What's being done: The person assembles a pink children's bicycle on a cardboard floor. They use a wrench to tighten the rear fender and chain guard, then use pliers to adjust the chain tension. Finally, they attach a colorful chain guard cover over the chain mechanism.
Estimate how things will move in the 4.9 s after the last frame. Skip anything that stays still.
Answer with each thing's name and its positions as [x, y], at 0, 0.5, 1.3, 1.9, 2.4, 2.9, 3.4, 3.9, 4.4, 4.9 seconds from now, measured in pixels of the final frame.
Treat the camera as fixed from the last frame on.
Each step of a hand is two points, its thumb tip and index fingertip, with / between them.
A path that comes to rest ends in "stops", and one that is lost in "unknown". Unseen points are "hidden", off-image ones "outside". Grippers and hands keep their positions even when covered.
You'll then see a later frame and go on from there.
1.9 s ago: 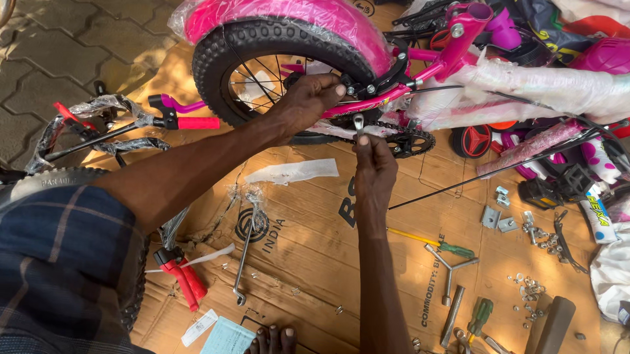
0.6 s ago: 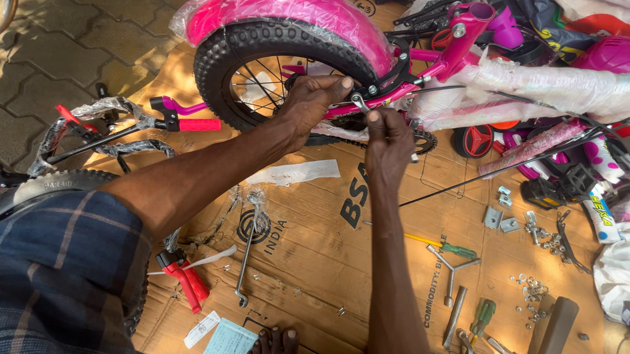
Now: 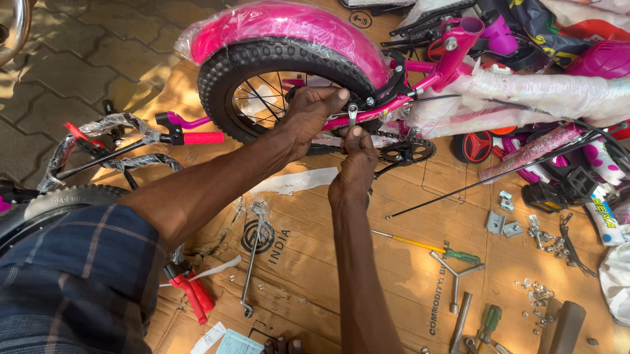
silver ring wrench: [355, 133] [358, 148] [382, 133] [388, 133] [387, 133] [380, 150] [343, 219] stops
left hand: [347, 92]/[356, 103] [342, 102]/[335, 107] [344, 106]/[339, 120] [351, 91]/[347, 118] [349, 92]/[348, 114] [349, 92]/[350, 115] [353, 97]/[357, 113] [358, 124]/[354, 121] [348, 117]/[346, 125] [360, 117]/[354, 106]
right hand: [354, 124]/[341, 132] [363, 149]/[351, 154] [366, 124]/[372, 131] [368, 115]/[377, 128] [370, 114]/[371, 134] [365, 137]/[370, 158] [473, 96]/[484, 97] [454, 14]/[434, 44] [448, 30]/[434, 53] [439, 91]/[445, 93]

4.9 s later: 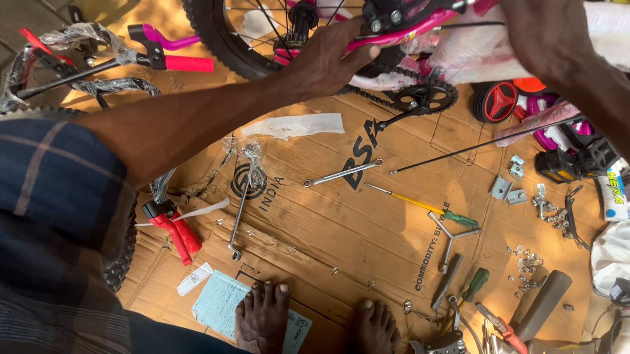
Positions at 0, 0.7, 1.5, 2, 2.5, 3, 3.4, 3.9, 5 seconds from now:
pink children's bicycle: [428, 29] [425, 64] [385, 88] [380, 85] [377, 85] [379, 79] stops
left hand: [381, 51]/[373, 36] [380, 43]/[362, 59] [362, 77]/[356, 61] [396, 98]/[388, 99] [402, 103]/[390, 102] [402, 102]/[387, 104] [402, 99]/[389, 104] [393, 92]/[387, 103] [400, 99]/[398, 101]

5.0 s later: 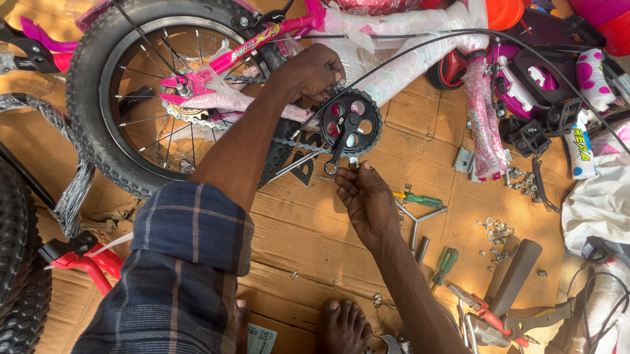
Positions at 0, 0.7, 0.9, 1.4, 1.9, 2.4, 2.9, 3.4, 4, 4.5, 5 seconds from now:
small silver screw: [354, 167] [337, 201] [344, 201] stops
left hand: [342, 77]/[341, 80] [346, 68]/[329, 82] [341, 67]/[330, 81] [340, 91]/[356, 76] [355, 102]/[348, 94] [358, 112]/[352, 105] [357, 112]/[350, 94] [360, 112]/[352, 83] stops
right hand: [365, 165]/[352, 169] [339, 201]/[341, 199] [369, 169]/[374, 156] [376, 98]/[373, 96] [373, 83]/[366, 81] [362, 107]/[359, 89] [363, 105]/[364, 87] [364, 79]/[362, 84] [368, 83]/[358, 79] [365, 82]/[358, 82] [368, 75]/[359, 79]

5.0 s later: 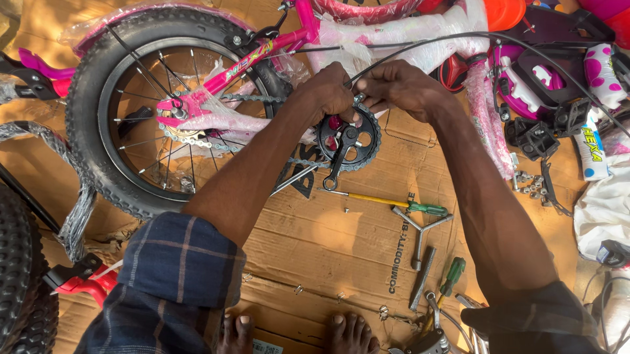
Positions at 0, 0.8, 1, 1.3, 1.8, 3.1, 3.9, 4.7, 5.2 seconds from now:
red-handled pliers: hidden hidden hidden hidden hidden [492, 325] [506, 335] [573, 304] [419, 251]
left hand: [358, 119]/[349, 90] [357, 120]/[346, 90] [358, 121]/[348, 91] [358, 120]/[346, 89] [357, 120]/[348, 87] [366, 97]/[362, 89] [350, 97]/[341, 107] [331, 30]/[337, 11] [365, 117]/[342, 105]
right hand: [365, 85]/[356, 88] [352, 89]/[355, 94] [360, 91]/[350, 86] [358, 91]/[358, 95] [360, 91]/[350, 87] [342, 226]/[340, 222] [496, 327]/[503, 317] [592, 286]/[572, 264] [435, 229]/[405, 216]

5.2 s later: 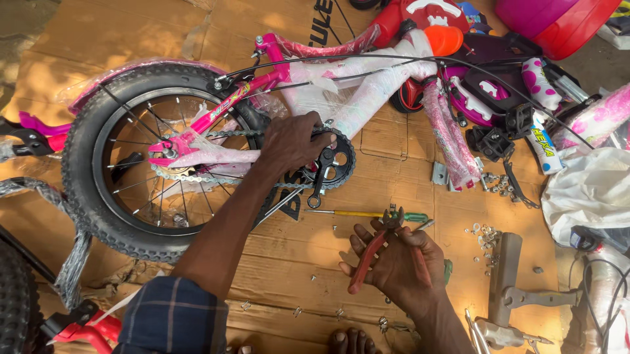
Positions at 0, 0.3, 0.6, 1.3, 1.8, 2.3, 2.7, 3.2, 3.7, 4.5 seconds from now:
red-handled pliers: [392, 246] [385, 252] [393, 243] [376, 122] [397, 81] [375, 82] [365, 86] [356, 79] [325, 72] [405, 125]
left hand: [335, 140]/[314, 132] [334, 142]/[316, 131] [334, 149]/[318, 131] [350, 139]/[342, 95] [366, 111]/[361, 102] [346, 114]/[348, 107] [339, 119]/[337, 112] [334, 121]/[335, 107] [325, 123]/[326, 101] [337, 125]/[323, 122]
right hand: [407, 228]/[380, 221] [380, 253]/[370, 227] [385, 246]/[378, 225] [382, 144]/[377, 132] [437, 57]/[414, 56] [427, 50]/[375, 52] [421, 52]/[377, 52] [407, 60]/[353, 53] [334, 53]/[297, 52] [418, 75]/[396, 86]

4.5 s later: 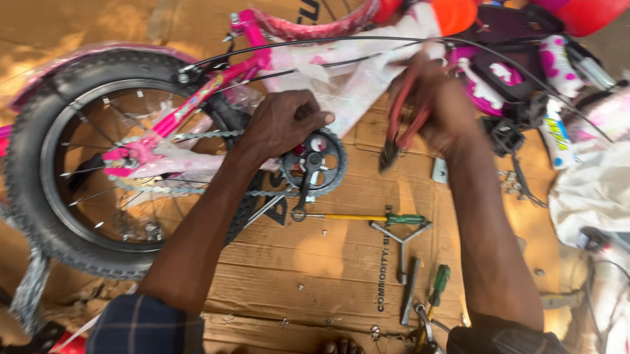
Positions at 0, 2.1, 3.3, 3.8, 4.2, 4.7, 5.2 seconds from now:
red-handled pliers: [404, 123] [378, 200] stops
pink printed chain guard: hidden [514, 23] [514, 23] [424, 82] [343, 134] [232, 206] [231, 161]
left hand: [328, 119]/[312, 115] [322, 104]/[308, 110] [318, 107]/[305, 116] [319, 106]/[307, 112] [322, 81]/[311, 95] [141, 152]/[171, 144] [208, 201]/[227, 106]

